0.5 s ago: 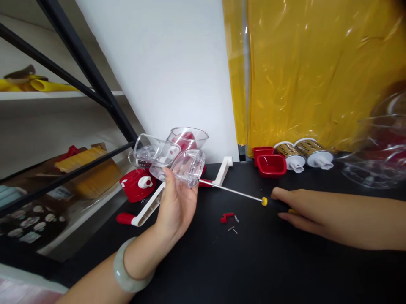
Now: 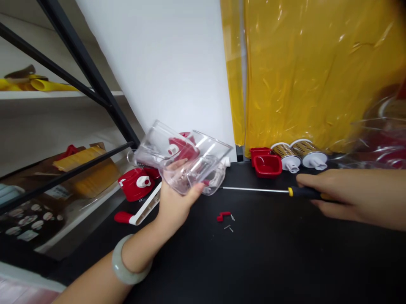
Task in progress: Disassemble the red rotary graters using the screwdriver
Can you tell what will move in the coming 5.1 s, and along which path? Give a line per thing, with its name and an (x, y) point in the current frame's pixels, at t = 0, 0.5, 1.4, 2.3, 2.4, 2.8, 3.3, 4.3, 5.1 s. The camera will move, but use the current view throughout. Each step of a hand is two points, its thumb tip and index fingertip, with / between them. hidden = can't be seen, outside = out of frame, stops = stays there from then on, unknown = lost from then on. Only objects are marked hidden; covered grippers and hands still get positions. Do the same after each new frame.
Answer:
clear plastic grater housing: (184, 160) (192, 161) (208, 179) (210, 181) (204, 179) (179, 169) (186, 174) (183, 174) (182, 173)
screwdriver with black and yellow handle: hidden (293, 157) (212, 178) (249, 153) (247, 156) (274, 159) (275, 170) (267, 168) (271, 167)
left hand: (201, 178)/(184, 161) (188, 168)/(184, 156) (183, 172)/(204, 167) (208, 192)/(207, 173) (200, 183)/(201, 169) (175, 169)/(178, 166) (183, 173)/(184, 169) (181, 172)/(182, 169) (180, 173)/(179, 169)

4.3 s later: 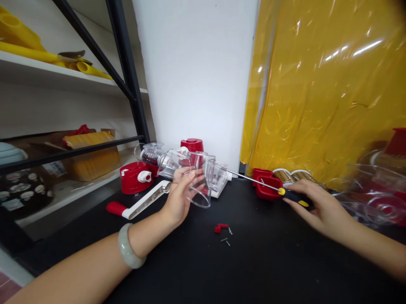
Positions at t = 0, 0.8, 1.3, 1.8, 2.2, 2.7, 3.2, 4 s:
clear plastic grater housing: (194, 175) (194, 174) (191, 173) (187, 163) (201, 169) (205, 177) (206, 177) (202, 173)
screwdriver with black and yellow handle: (271, 187) (274, 188) (274, 179) (286, 178) (299, 177) (294, 194) (292, 195) (292, 188)
left hand: (194, 172)/(192, 170) (194, 172)/(190, 169) (189, 170)/(187, 168) (185, 163)/(185, 160) (198, 167)/(199, 171) (208, 180)/(206, 175) (203, 179)/(202, 171) (200, 180)/(199, 168)
right hand: (289, 201)/(283, 191) (303, 178)/(296, 190) (309, 180)/(305, 171) unknown

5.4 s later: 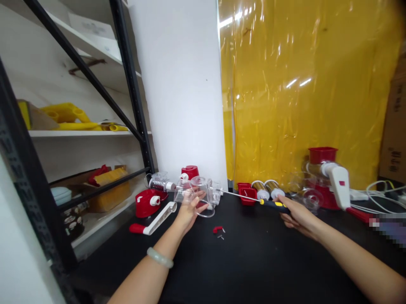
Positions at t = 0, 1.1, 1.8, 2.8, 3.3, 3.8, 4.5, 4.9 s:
clear plastic grater housing: (199, 194) (200, 195) (201, 195) (200, 194) (201, 192) (209, 190) (208, 195) (209, 196)
screwdriver with black and yellow handle: (256, 200) (258, 195) (258, 196) (257, 197) hidden hidden (263, 206) (261, 207)
left hand: (199, 196)/(196, 188) (199, 196)/(196, 189) (199, 197)/(197, 189) (199, 196)/(196, 188) (204, 197)/(194, 184) (210, 197)/(202, 184) (204, 192)/(199, 188) (205, 193)/(201, 188)
right hand: (275, 196)/(275, 202) (280, 192)/(281, 197) (284, 193)/(281, 191) (283, 197)/(280, 191) unknown

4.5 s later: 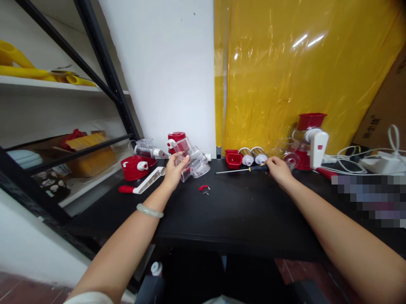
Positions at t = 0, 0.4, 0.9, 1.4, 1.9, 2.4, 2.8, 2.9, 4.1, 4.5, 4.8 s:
clear plastic grater housing: (193, 160) (193, 160) (192, 160) (186, 158) (184, 158) (185, 157) (183, 156) (182, 156) stops
screwdriver with black and yellow handle: (244, 170) (243, 171) (238, 179) (240, 171) (238, 170) (236, 171) (232, 173) stops
left hand: (189, 157)/(184, 154) (189, 157)/(186, 154) (188, 157)/(185, 154) (181, 152)/(181, 157) (177, 151)/(180, 158) (179, 152)/(181, 158) (176, 151)/(178, 155) (176, 151)/(178, 154) (174, 151)/(174, 148) (174, 151)/(176, 152) (175, 151)/(175, 151)
right hand: (266, 162)/(266, 165) (261, 163)/(262, 165) (258, 187)/(249, 178) (256, 182)/(251, 176) (253, 182)/(249, 176) (249, 184)/(247, 177) (240, 185)/(240, 182) (240, 185)/(240, 183) (237, 186)/(238, 179) stops

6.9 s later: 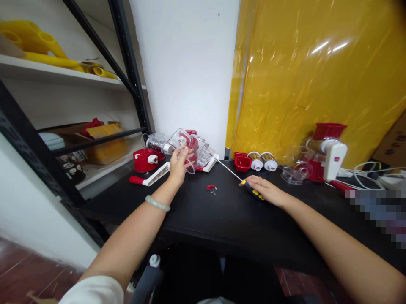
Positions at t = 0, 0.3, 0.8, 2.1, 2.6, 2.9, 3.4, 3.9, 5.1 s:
clear plastic grater housing: (192, 150) (191, 149) (190, 149) (200, 133) (186, 126) (200, 134) stops
screwdriver with black and yellow handle: (240, 179) (239, 177) (238, 178) (243, 169) (245, 169) (251, 163) (248, 171) (243, 176) (239, 176)
left hand: (187, 148)/(186, 146) (186, 147)/(185, 145) (185, 147)/(185, 146) (201, 145)/(192, 137) (183, 137)/(173, 134) (196, 141)/(186, 133) (194, 140)/(189, 138) (193, 141)/(189, 139) (195, 143)/(187, 136)
right hand: (247, 182)/(243, 187) (243, 189)/(248, 186) (243, 187)/(246, 187) (245, 178)/(248, 183) (248, 178)/(253, 183) (252, 173)/(256, 179) (247, 179)/(253, 184) (240, 184)/(248, 188) (239, 183)/(240, 191)

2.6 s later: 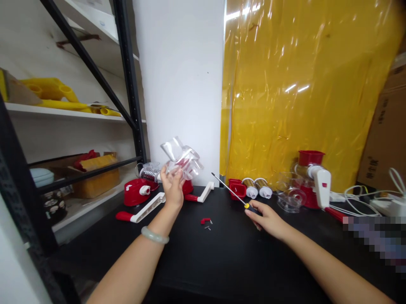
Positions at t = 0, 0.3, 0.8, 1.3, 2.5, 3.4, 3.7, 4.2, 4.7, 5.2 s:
clear plastic grater housing: (181, 159) (195, 165) (193, 165) (193, 165) (194, 163) (190, 163) (195, 151) (218, 142) stops
screwdriver with black and yellow handle: (241, 200) (246, 193) (244, 202) (240, 208) (236, 208) (230, 204) (227, 204) (228, 192) stops
left hand: (178, 170)/(169, 166) (191, 173)/(181, 165) (189, 172)/(184, 169) (188, 173)/(184, 170) (190, 176)/(182, 167) (187, 176)/(176, 164) (190, 162)/(182, 149) (212, 149)/(207, 134) stops
right hand: (244, 211)/(251, 216) (248, 205)/(254, 211) (244, 211)/(251, 217) (238, 217)/(246, 222) (236, 217)/(238, 226) (236, 224)/(233, 216) (231, 235)/(228, 217) (227, 219)/(220, 204) (219, 215)/(220, 196) (219, 217)/(223, 195)

